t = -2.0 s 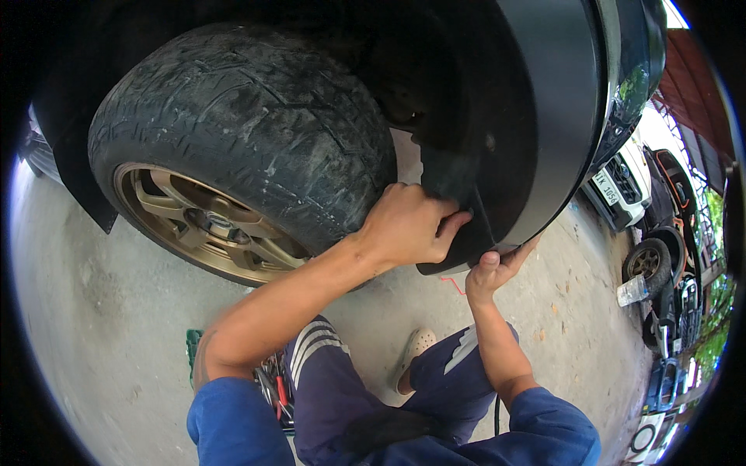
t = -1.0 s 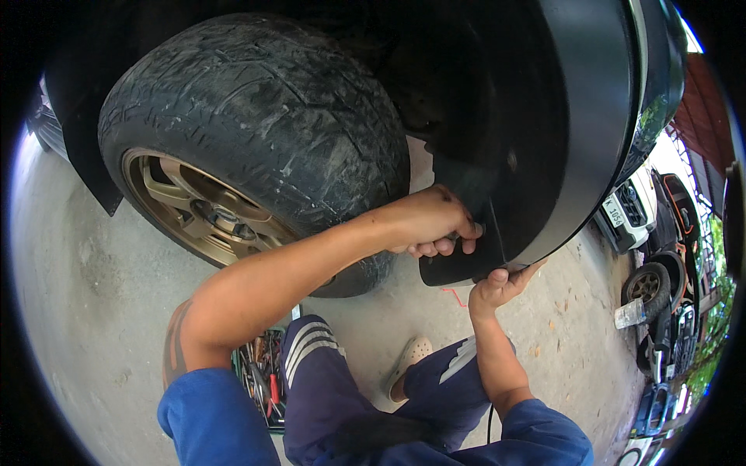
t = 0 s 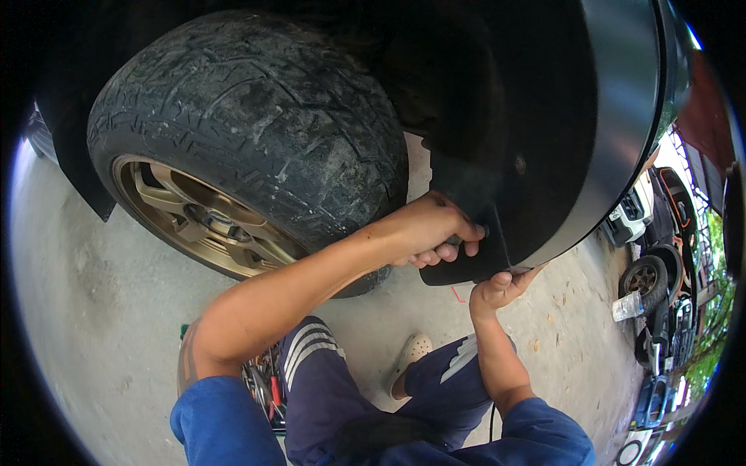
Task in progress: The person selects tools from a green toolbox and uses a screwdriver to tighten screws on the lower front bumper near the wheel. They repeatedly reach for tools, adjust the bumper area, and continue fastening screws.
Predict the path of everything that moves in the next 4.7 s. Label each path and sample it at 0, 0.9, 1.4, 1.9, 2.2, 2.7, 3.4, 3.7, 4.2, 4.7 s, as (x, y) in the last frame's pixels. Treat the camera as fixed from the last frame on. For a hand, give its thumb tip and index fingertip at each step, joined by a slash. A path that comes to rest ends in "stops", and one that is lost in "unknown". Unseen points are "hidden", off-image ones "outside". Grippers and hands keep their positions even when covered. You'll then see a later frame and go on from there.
stubby black and orange screwdriver: (457, 238) (440, 239) (461, 230) (460, 227) (441, 236) (456, 237) (453, 238) (460, 234) (440, 237) (460, 229)
left hand: (479, 232)/(469, 251) (471, 224)/(473, 246) (469, 241)/(469, 234) (461, 237)/(465, 237) (477, 229)/(472, 250) (471, 240)/(462, 238) (474, 232)/(463, 251) (474, 237)/(465, 238) (471, 229)/(471, 247) (478, 234)/(468, 240)

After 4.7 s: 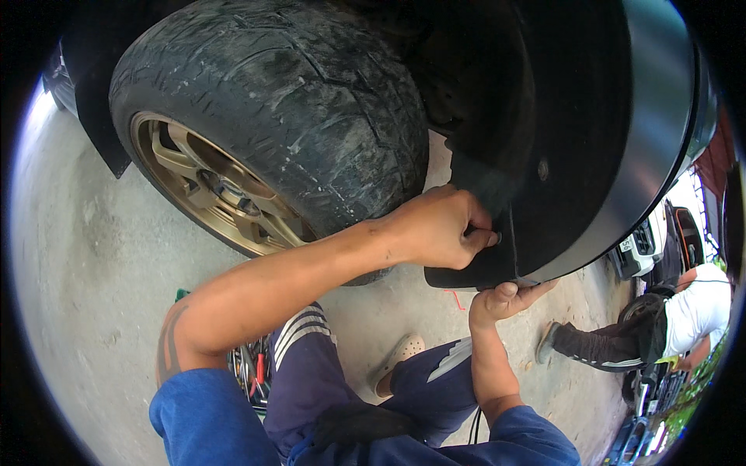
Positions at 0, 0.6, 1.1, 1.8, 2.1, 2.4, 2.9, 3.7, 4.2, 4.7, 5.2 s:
stubby black and orange screwdriver: (472, 232) (451, 233) (470, 232) (449, 236) (464, 237) (471, 231) (473, 228) (459, 233) (449, 237) (471, 231) (476, 235)
left hand: (490, 240)/(479, 245) (488, 231)/(478, 244) (491, 236)/(475, 244) (491, 234)/(485, 250) (490, 244)/(474, 258) (486, 241)/(475, 241) (485, 234)/(474, 229) (481, 243)/(472, 236) (488, 231)/(485, 245) (489, 241)/(480, 241) (484, 236)/(483, 225)

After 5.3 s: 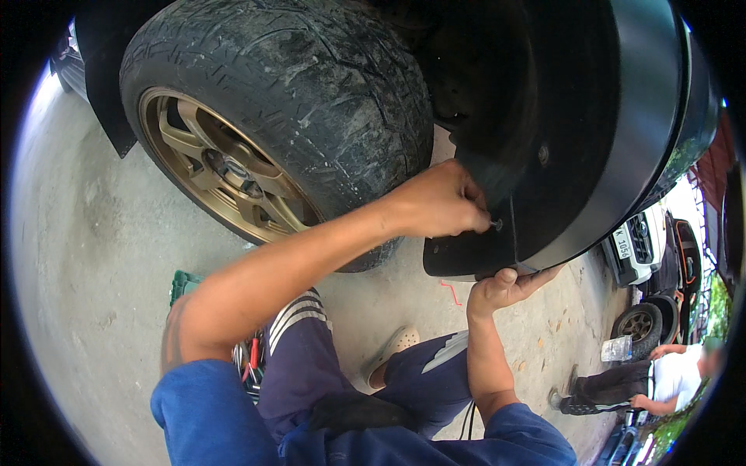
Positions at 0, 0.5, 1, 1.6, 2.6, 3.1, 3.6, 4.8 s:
stubby black and orange screwdriver: (480, 220) (458, 223) (477, 225) (450, 222) (480, 226) (457, 225) (474, 215) hidden
left hand: (482, 224)/(484, 222) (487, 229)/(473, 245) (479, 232)/(470, 225) (486, 222)/(481, 238) (482, 231)/(472, 226) (485, 220)/(485, 233) (495, 226)/(477, 237) (489, 228)/(480, 222)

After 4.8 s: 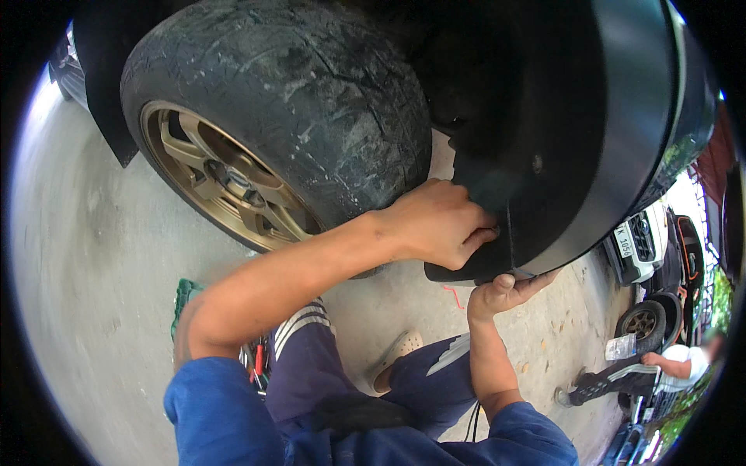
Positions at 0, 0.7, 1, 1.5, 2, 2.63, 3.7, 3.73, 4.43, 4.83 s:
stubby black and orange screwdriver: hidden (442, 267) (470, 262) (468, 256) (454, 263) (464, 274) (371, 320) (365, 317) (381, 336) (363, 349)
left hand: (486, 236)/(478, 229) (464, 275)/(469, 246) (502, 278)/(490, 222) (504, 271)/(487, 213) (483, 261)/(458, 212) (479, 254)/(457, 254) (382, 323)/(373, 305) (381, 323)/(372, 306) (327, 333)/(314, 313) (327, 334)/(323, 322)
right hand: (502, 284)/(563, 253) (513, 273)/(564, 250) (515, 269)/(556, 248) (500, 269)/(558, 246) (465, 272)/(537, 239) (454, 275)/(529, 242) (379, 293)/(348, 297) (373, 294)/(343, 301) (372, 325)/(365, 326) (355, 337)/(350, 337)

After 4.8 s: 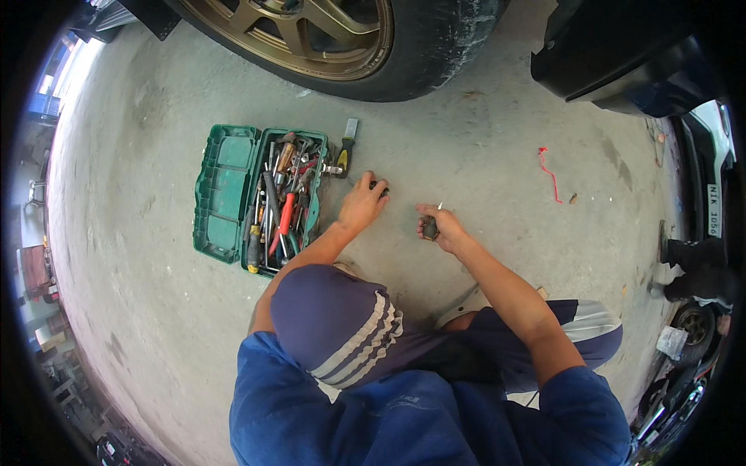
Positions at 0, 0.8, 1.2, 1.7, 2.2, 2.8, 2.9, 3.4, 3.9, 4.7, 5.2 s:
stubby black and orange screwdriver: (430, 226) (428, 227) (423, 224) (416, 211) (389, 212) (367, 256) (376, 249) (369, 251) stops
scraper with black and yellow handle: (346, 148) (346, 148) (346, 148) (359, 141) (375, 205) (358, 256) (369, 248) (353, 251) stops
handful of small black clips: (379, 189) (382, 192) (373, 196) hidden hidden (428, 243) (429, 238) (431, 217) (435, 208) (427, 204) (432, 199)
left hand: (386, 200)/(384, 184) (391, 196)/(390, 187) (379, 198)/(380, 187) (365, 162)/(365, 146) (392, 229)/(382, 218) (375, 265)/(364, 261) (380, 258)/(368, 250) (293, 227)/(262, 206) (301, 223)/(261, 193) (302, 220)/(272, 192) (299, 221)/(273, 192)
right hand: (423, 209)/(416, 209) (422, 211)/(402, 201) (417, 211)/(405, 207) (406, 197)/(401, 201) (387, 190)/(374, 207) (422, 234)/(434, 244) (430, 229)/(445, 236) (423, 207)/(434, 216) (425, 196)/(435, 207) (424, 189)/(426, 203) (432, 182)/(426, 193)

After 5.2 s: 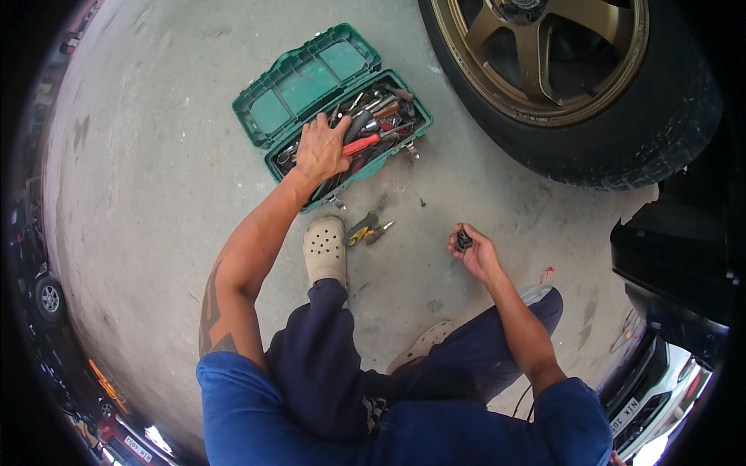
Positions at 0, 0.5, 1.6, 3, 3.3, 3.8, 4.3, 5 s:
handful of small black clips: (463, 240) (472, 243) (458, 235) (490, 266) (480, 290) (509, 311) (502, 310) (504, 290)
bundle of long tools with hammer and screwdrivers: (353, 126) (348, 130) (234, 230) (367, 251) stops
bunch of tools with red screwdriver and wire brush: (362, 143) (362, 143) (362, 143) (362, 143) (370, 158) (361, 151) (321, 179) (362, 256)
left hand: (344, 161)/(344, 120) (350, 157)/(344, 114) (238, 222)/(236, 221) (384, 145)/(376, 122) (390, 151)/(376, 128) (384, 150)/(372, 136) (333, 179)/(319, 182) (369, 262)/(355, 252)
right hand: (467, 225)/(456, 229) (477, 226)/(466, 231) (462, 219)/(453, 224) (502, 254)/(492, 254) (492, 275)/(481, 275) (526, 293)/(511, 295) (515, 292)/(503, 295) (518, 274)/(506, 275)

